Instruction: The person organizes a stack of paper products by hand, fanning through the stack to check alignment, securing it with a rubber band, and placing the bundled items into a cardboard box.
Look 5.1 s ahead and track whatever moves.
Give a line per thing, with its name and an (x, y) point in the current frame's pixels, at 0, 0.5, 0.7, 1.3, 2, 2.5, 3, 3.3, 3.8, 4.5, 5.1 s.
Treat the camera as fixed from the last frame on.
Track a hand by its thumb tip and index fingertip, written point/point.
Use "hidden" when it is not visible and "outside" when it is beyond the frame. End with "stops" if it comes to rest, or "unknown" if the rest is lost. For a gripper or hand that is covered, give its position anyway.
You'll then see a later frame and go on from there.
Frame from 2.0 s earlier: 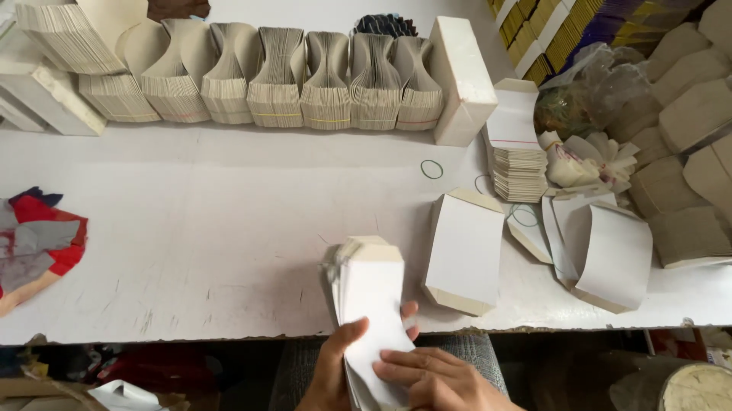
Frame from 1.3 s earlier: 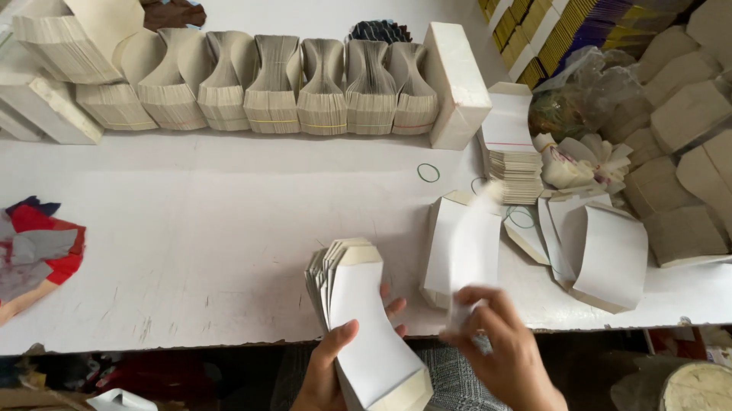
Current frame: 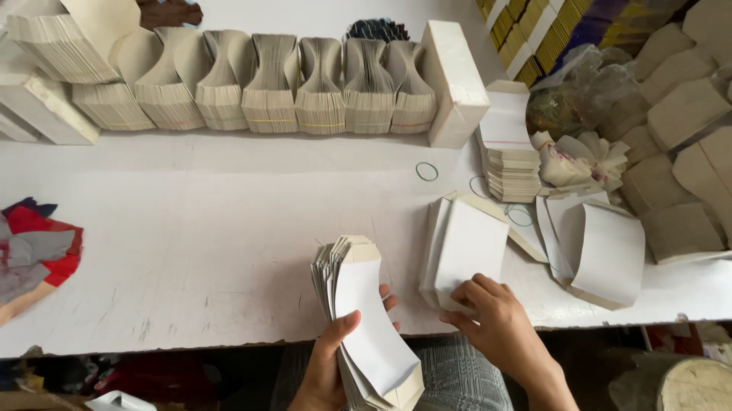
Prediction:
thick stack of white paper sleeves: (364, 323) (391, 328) (420, 342) (370, 322) (365, 322) (426, 342) (363, 319) (429, 338) (361, 317) (399, 338) (428, 339)
left hand: (354, 311)/(375, 292) (377, 341)/(412, 305) (411, 384)/(425, 323) (354, 325)/(385, 304) (357, 331)/(372, 278) (423, 387)/(434, 334) (361, 322)/(379, 294) (417, 387)/(433, 339) (358, 320)/(367, 281) (402, 374)/(407, 313) (379, 338)/(392, 293)
right hand: (446, 318)/(457, 301) (412, 353)/(428, 303) (446, 300)/(468, 262) (419, 396)/(434, 381) (442, 324)/(469, 319) (445, 313)/(475, 274) (427, 372)/(449, 364) (451, 306)/(479, 274) (450, 323)/(466, 317) (455, 322)/(456, 285) (444, 319)/(484, 273)

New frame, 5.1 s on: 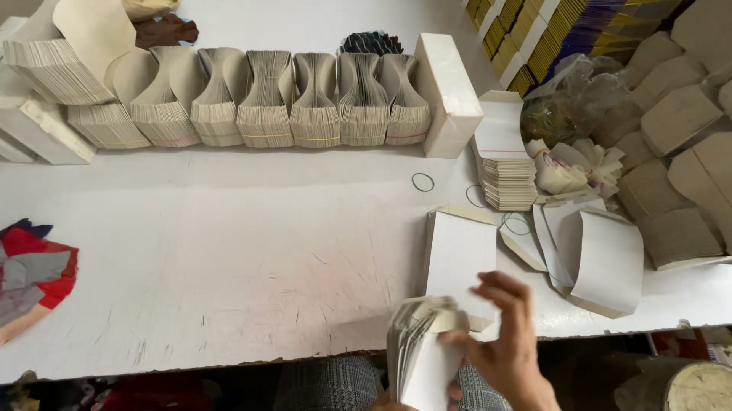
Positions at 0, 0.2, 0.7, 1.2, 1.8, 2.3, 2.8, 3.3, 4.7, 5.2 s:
thick stack of white paper sleeves: (426, 354) (415, 348) (369, 331) (388, 342) (417, 349) (373, 344) (406, 359) (371, 343) (390, 362) (340, 339)
left hand: (376, 354)/(390, 308) (378, 359)/(390, 307) (366, 349)/(383, 311) (390, 384)/(399, 321) (387, 369)/(403, 317) (368, 365)/(390, 303) (388, 384)/(402, 337) (372, 350)/(383, 305) (383, 389)/(419, 347) outside/(302, 337)
right hand: (441, 333)/(480, 287) (453, 329)/(466, 289) (420, 397)/(437, 399) (452, 333)/(451, 297) (433, 374)/(460, 334) (457, 337)/(464, 316) (434, 365)/(460, 330) (455, 336)/(474, 327) (406, 360)/(438, 299) (373, 314)/(372, 280)

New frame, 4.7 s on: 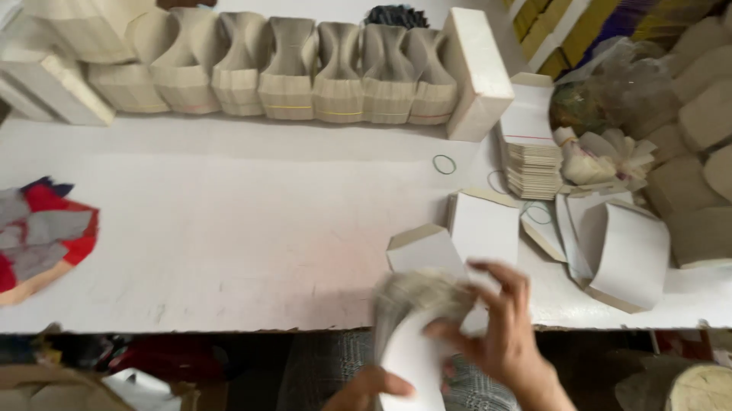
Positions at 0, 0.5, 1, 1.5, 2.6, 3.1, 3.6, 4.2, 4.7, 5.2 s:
thick stack of white paper sleeves: (414, 340) (365, 313) (315, 291) (297, 269) (301, 271) (308, 274) (304, 272) (298, 281) (303, 277) (307, 271)
left hand: (406, 365)/(442, 329) (311, 380)/(327, 308) (274, 338)/(273, 295) (289, 327)/(208, 251) (225, 284)/(236, 244) (252, 301)/(252, 247) (263, 297)/(268, 276) (257, 305)/(278, 277) (259, 297)/(277, 278) (253, 286)/(265, 259)
right hand: (431, 339)/(468, 283) (399, 292)/(398, 260) (365, 300)/(362, 262) (335, 313)/(358, 215) (347, 295)/(359, 224) (358, 286)/(367, 226) (354, 290)/(347, 239) (335, 324)/(322, 314) (327, 329)/(317, 328) (347, 293)/(343, 286)

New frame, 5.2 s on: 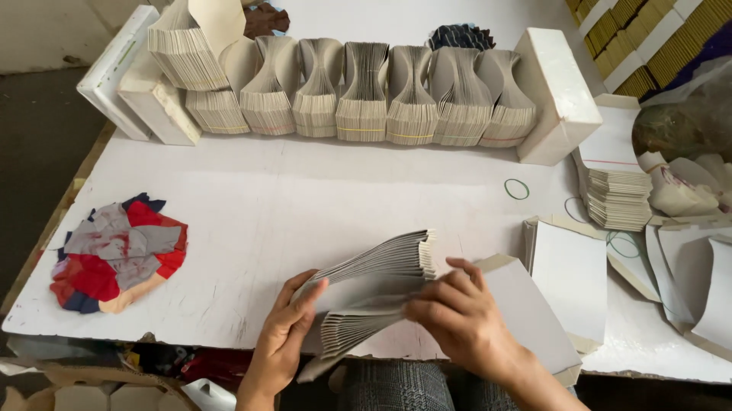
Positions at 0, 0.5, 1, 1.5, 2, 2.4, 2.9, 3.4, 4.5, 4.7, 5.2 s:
thick stack of white paper sleeves: (368, 295) (375, 295) (386, 287) (387, 285) (380, 285) (380, 289) (378, 293) (377, 290) (378, 288) (394, 312) (380, 323)
left hand: (314, 308)/(325, 281) (317, 300)/(320, 262) (329, 300)/(347, 264) (290, 323)/(304, 258) (299, 364)/(291, 272) (332, 367)/(315, 355) (329, 377)/(322, 367) (324, 372)/(320, 373) (360, 334)/(306, 268) (376, 348)/(354, 317) (358, 340)/(326, 324)
right hand: (410, 319)/(408, 312) (414, 318)/(411, 285) (426, 309)/(449, 215) (423, 313)/(455, 208) (429, 314)/(436, 217) (440, 317)/(426, 232) (461, 284)/(427, 233) (458, 277)/(425, 233) (471, 280)/(423, 240) (488, 278)/(428, 241) (477, 298)/(415, 276)

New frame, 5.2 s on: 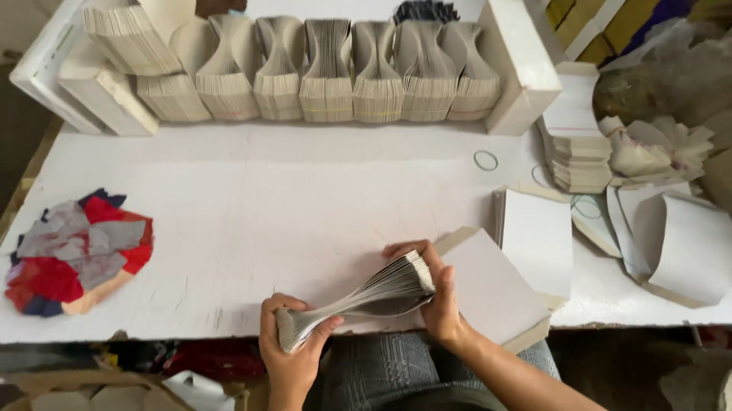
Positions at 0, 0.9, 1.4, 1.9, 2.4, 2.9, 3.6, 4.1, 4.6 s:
thick stack of white paper sleeves: (360, 303) (319, 239) (314, 214) stops
white paper sleeve: (492, 288) (476, 288) (463, 300) (427, 299) (415, 298) (423, 296) hidden hidden hidden
thin stack of white paper sleeves: hidden hidden hidden hidden hidden hidden (440, 301) (435, 311) (435, 317)
white paper sleeve: hidden hidden hidden hidden hidden hidden (558, 245) (565, 273) (545, 239)
left hand: (340, 321)/(307, 307) (307, 250)/(304, 239) (308, 254)/(301, 236) (400, 294)/(434, 278) (409, 311)/(396, 256) (410, 294)/(425, 269) (439, 340)/(426, 283) (441, 336)/(432, 271) (407, 306)/(445, 273)
right hand: (456, 273)/(395, 254) (491, 362)/(476, 317) (487, 360)/(499, 346) (419, 384)/(424, 368) (473, 320)/(481, 276) (498, 346)/(511, 340) (483, 383)/(500, 374) (659, 326)/(615, 276) (513, 330)/(518, 295)

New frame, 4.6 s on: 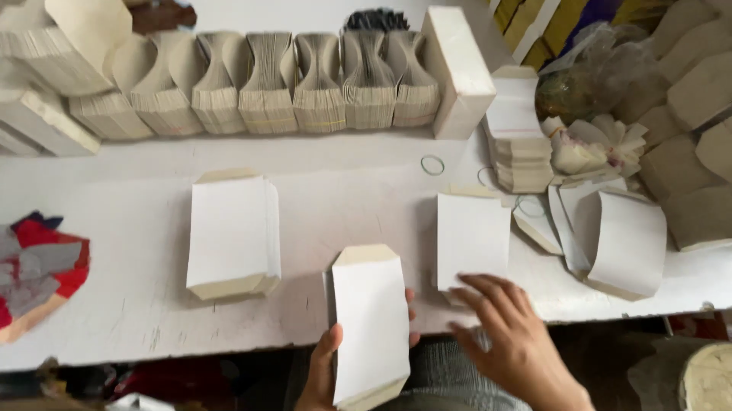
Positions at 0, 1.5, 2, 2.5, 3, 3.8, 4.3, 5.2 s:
thin stack of white paper sleeves: (369, 328) (369, 314) (376, 320) (417, 350) (376, 315) (356, 320) (393, 329) (370, 323)
left hand: (335, 320)/(384, 282) (390, 322)/(351, 270) (350, 326)/(375, 280) (386, 351)/(419, 316) (370, 317)/(397, 288) (355, 308)/(383, 289) (374, 351)/(402, 299) (365, 330)/(378, 287)
right hand: (447, 334)/(450, 299) (382, 381)/(388, 369) (387, 385)/(383, 367) (463, 322)/(477, 266) (418, 378)/(437, 378) (426, 362)/(429, 351) (464, 315)/(472, 279) (454, 333)/(469, 330)

